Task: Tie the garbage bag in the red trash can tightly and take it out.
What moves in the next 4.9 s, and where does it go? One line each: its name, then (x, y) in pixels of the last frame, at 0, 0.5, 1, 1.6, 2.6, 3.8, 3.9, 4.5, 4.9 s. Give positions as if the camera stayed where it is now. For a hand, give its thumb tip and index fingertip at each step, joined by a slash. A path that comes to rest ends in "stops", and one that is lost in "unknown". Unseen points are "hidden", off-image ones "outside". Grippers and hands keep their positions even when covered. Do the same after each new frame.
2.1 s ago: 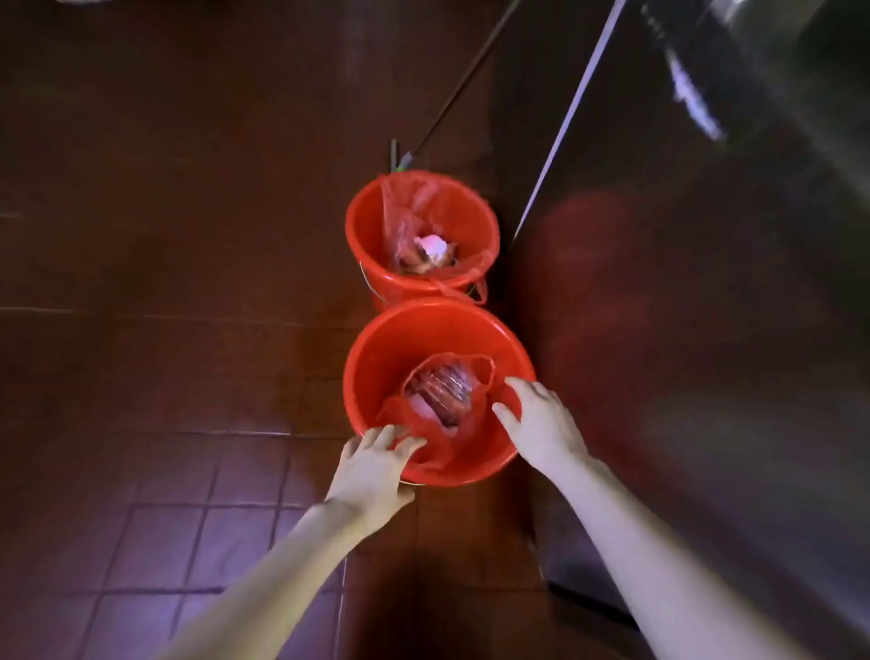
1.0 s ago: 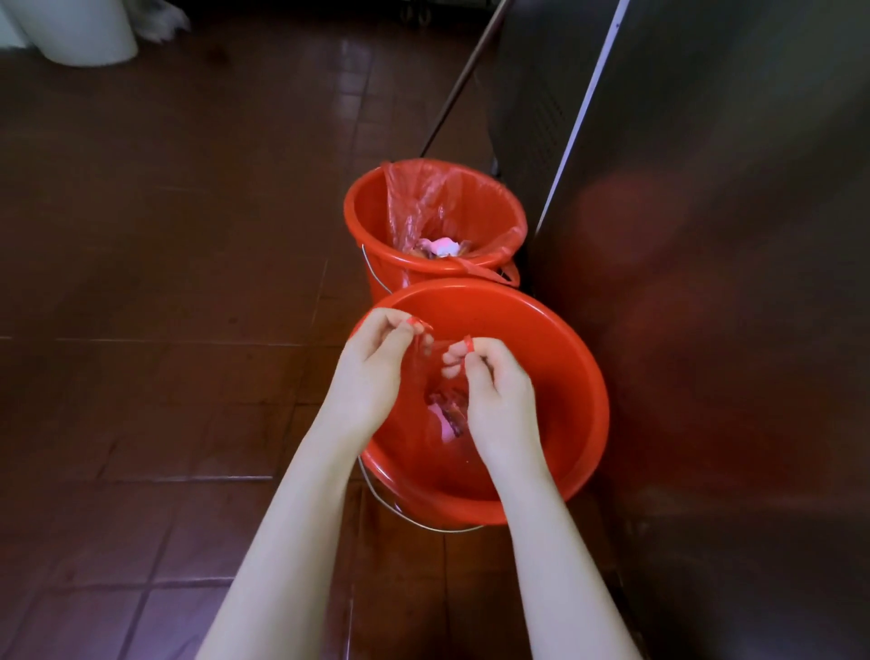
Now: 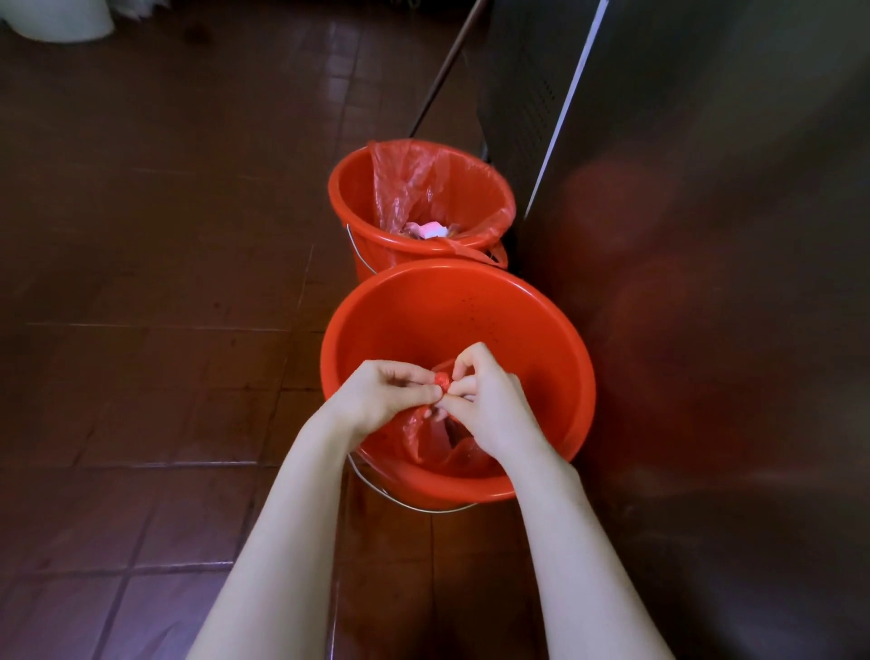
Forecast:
red plastic bucket: (457, 382) (457, 382) (457, 382) (457, 382) (457, 382) (423, 386) (378, 392) (207, 294) (201, 271)
red plastic bucket: (421, 207) (421, 207) (421, 207) (421, 207) (421, 207) (421, 207) (421, 207) (422, 226) (426, 230)
red garbage bag: (440, 427) (440, 430) (437, 429) (438, 423) (451, 413) (246, 290) stops
left hand: (439, 391)/(446, 381) (445, 392)/(438, 396) (452, 415)/(431, 408) (438, 377)/(419, 380) (382, 330)/(358, 341) (393, 511)/(388, 491) (365, 526)/(357, 508) (258, 360)/(244, 360) (258, 324)/(245, 315)
right hand: (434, 394)/(454, 378) (441, 403)/(432, 378) (451, 373)/(446, 378) (424, 419)/(441, 416) (518, 323)/(505, 335) (550, 425)/(562, 382) (514, 416)/(524, 376) (417, 273)/(422, 233) (427, 254)/(411, 237)

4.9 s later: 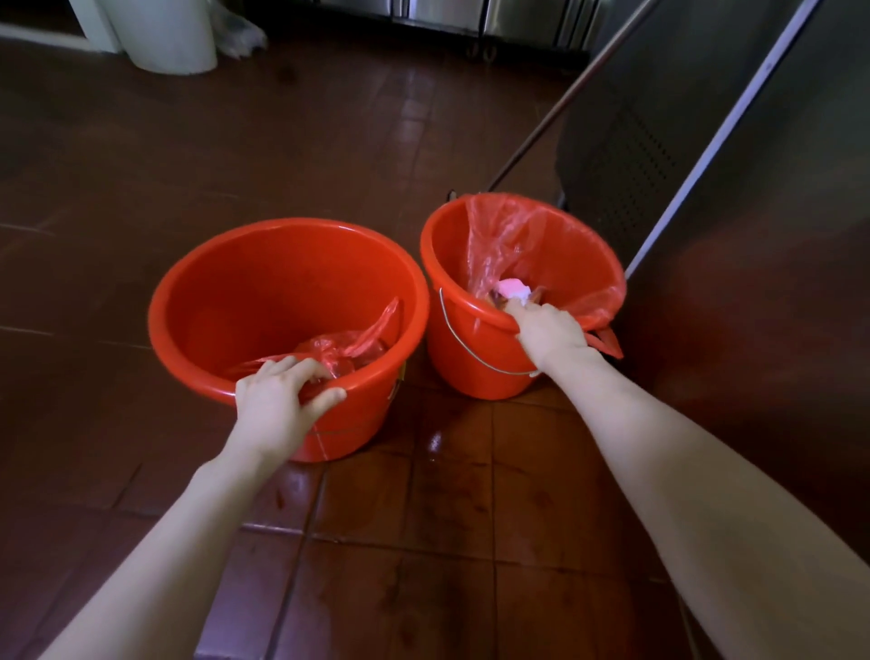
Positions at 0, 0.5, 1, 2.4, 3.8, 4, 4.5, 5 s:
red plastic bucket: (517, 293) (567, 421) (581, 585) (578, 646) stops
red garbage bag: (523, 265) (523, 265) (523, 265) (504, 546) (480, 558) (481, 556) (491, 571) (497, 563)
left hand: (340, 393)/(326, 380) (401, 388)/(401, 374) outside (634, 514)/(684, 520) (519, 433)/(563, 483) (569, 483)/(588, 513) (617, 578)/(550, 588) (542, 506)/(517, 546)
right hand: (527, 326)/(508, 303) (595, 521)/(566, 485) outside (654, 461)/(645, 458) (593, 466)/(561, 474) (596, 466)/(575, 456) (624, 478)/(609, 500) (568, 555)/(552, 600)

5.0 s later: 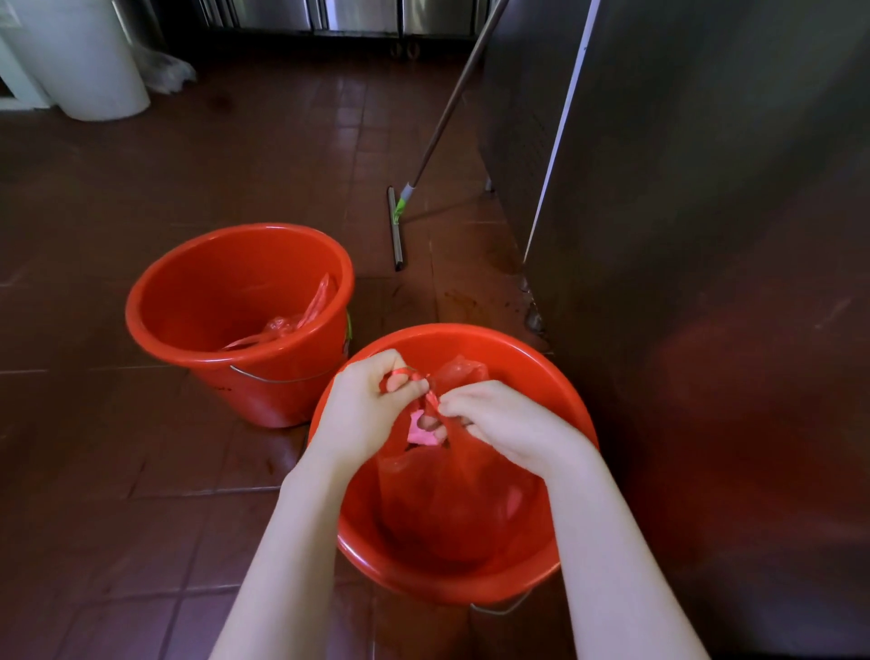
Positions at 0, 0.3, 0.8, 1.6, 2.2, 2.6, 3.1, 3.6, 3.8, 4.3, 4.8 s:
red plastic bucket: (245, 320) (245, 320) (245, 320) (245, 320) (245, 320) (245, 320) (241, 316) (198, 489) stops
red garbage bag: (283, 327) (283, 327) (283, 327) (283, 327) (283, 327) (283, 327) (283, 327) (283, 327) (286, 513) (250, 508) outside
red garbage bag: (449, 474) (444, 474) (450, 474) (451, 483) (456, 487) (474, 425) (476, 421) (471, 427) (469, 430) (478, 399) outside
left hand: (420, 381)/(391, 396) (416, 364)/(393, 384) (387, 369)/(376, 401) (311, 430)/(281, 444) (341, 531)/(339, 496) (430, 495)/(410, 467) (236, 361)/(259, 334) (274, 518)/(287, 489) (303, 515)/(295, 461) (228, 463)/(238, 437) outside
right hand: (436, 405)/(423, 429) (408, 402)/(425, 376) (504, 372)/(493, 378) (522, 392)/(542, 409) (454, 451)/(445, 443) (477, 386)/(468, 375) (491, 392)/(482, 383) (488, 399)/(479, 389) (489, 410)/(480, 397) (506, 368)/(491, 343) outside

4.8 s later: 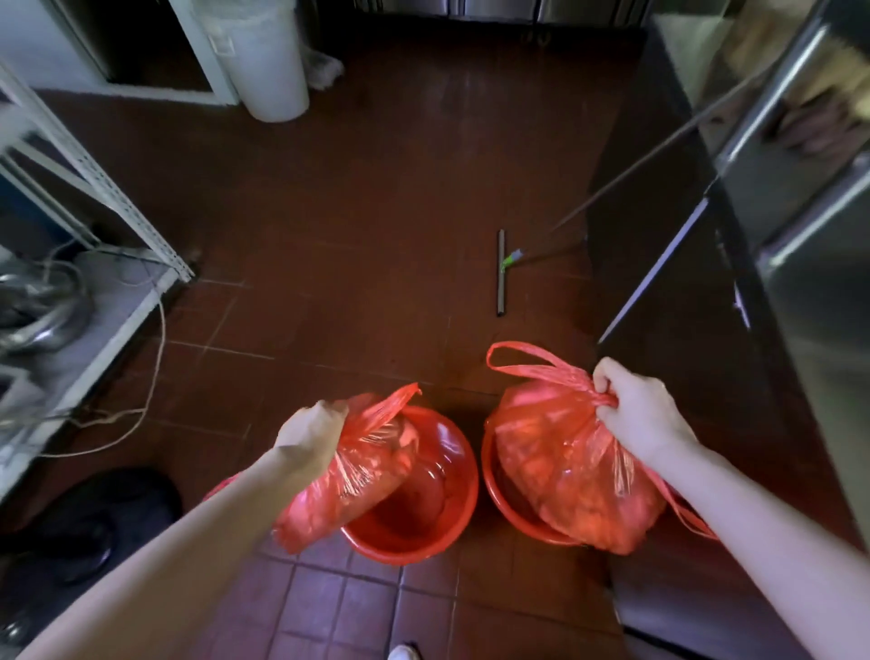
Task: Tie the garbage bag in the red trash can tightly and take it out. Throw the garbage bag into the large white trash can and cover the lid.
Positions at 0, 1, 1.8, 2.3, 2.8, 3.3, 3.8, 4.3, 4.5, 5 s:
red garbage bag: (348, 469) (65, 246) (193, 80) (250, 23) (273, 13) (307, 51) (327, 104) (334, 95) stops
red garbage bag: (578, 460) (310, 232) (343, 82) (354, 28) (355, 8) (357, 37) (367, 89) (362, 79) stops
left hand: (338, 417)/(350, 413) (0, 139)/outside outside outside outside outside (320, 44)/(320, 46) (326, 26)/(324, 29) outside outside
right hand: (606, 408)/(603, 394) (248, 91)/(237, 74) outside outside outside outside (357, 39)/(356, 33) (342, 27)/(343, 27) (319, 2)/outside outside

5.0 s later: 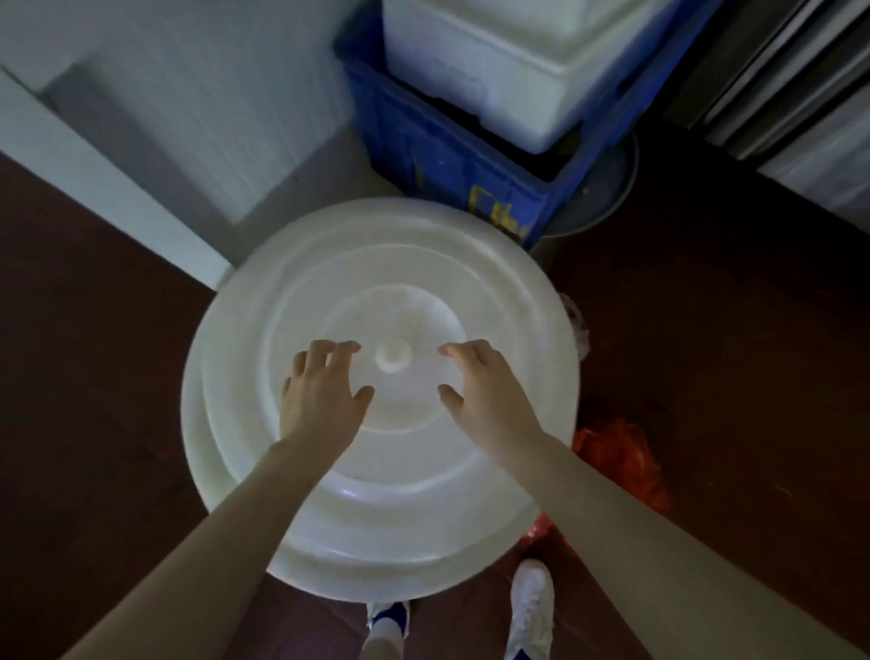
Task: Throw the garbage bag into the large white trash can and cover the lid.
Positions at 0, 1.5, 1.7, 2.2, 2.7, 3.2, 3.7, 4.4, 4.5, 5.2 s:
red garbage bag: (544, 520) (544, 520) (544, 520) (544, 520) (544, 520) (544, 520) (544, 520) (533, 479) (532, 480) (649, 571)
red garbage bag: (620, 469) (620, 469) (620, 469) (620, 469) (620, 469) (620, 469) (620, 469) (624, 494) (623, 495) (751, 590)
round white trash can lid: (383, 388) outside outside (292, 606) (284, 593) stops
left hand: (370, 387)/(353, 343) outside outside outside outside outside (612, 620)/(591, 568) (543, 498)/(553, 467) (537, 489)/(549, 468) (673, 571)/(679, 552)
right hand: (441, 385)/(442, 345) outside outside (259, 639)/(251, 638) outside outside/(471, 657) (732, 606)/(726, 562) (619, 515)/(624, 486) (626, 513)/(624, 490) (827, 599)/(824, 576)

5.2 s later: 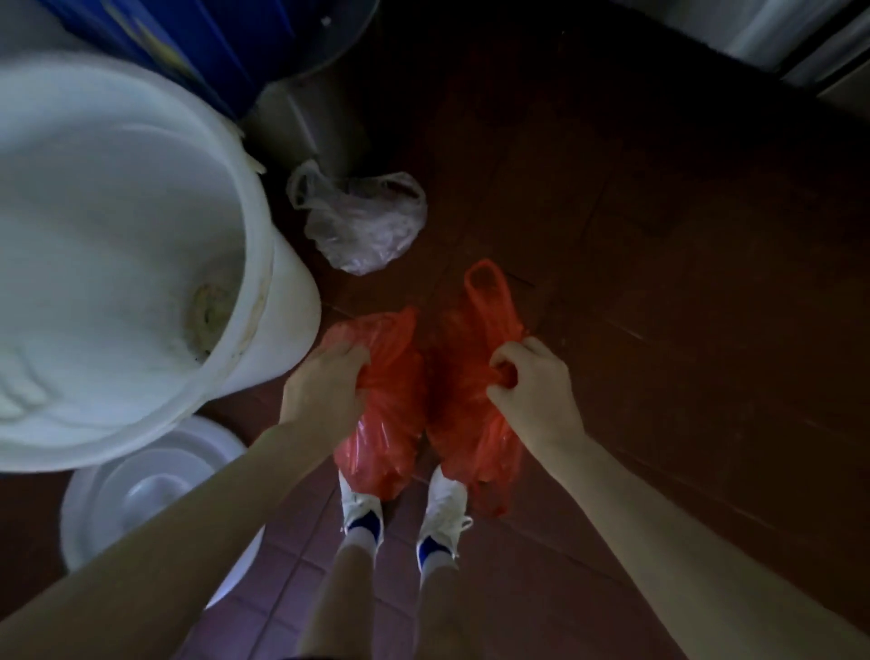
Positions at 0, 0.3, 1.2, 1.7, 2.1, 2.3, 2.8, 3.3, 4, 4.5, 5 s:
red garbage bag: (375, 401) (353, 413) outside (127, 313) (152, 327) (152, 327) (152, 327) (152, 327) hidden hidden hidden
red garbage bag: (474, 401) (528, 363) (83, 205) (216, 252) (227, 276) (227, 276) (227, 276) (227, 276) hidden hidden hidden
round white trash can lid: (156, 506) (156, 506) (156, 506) (156, 506) (156, 506) (156, 506) (156, 506) (156, 506) (156, 506) (160, 521) outside
left hand: (355, 389)/(364, 371) (246, 390)/(253, 357) outside (24, 284)/(41, 271) (68, 310)/(77, 285) (17, 317)/(22, 295) outside outside (138, 589)/(106, 596) (170, 568)/(138, 572) outside
right hand: (495, 386)/(489, 365) (517, 309)/(498, 279) outside (127, 221)/(115, 210) (135, 256)/(139, 239) (101, 269)/(105, 252) outside outside (136, 556)/(111, 554) (151, 522)/(150, 523) outside

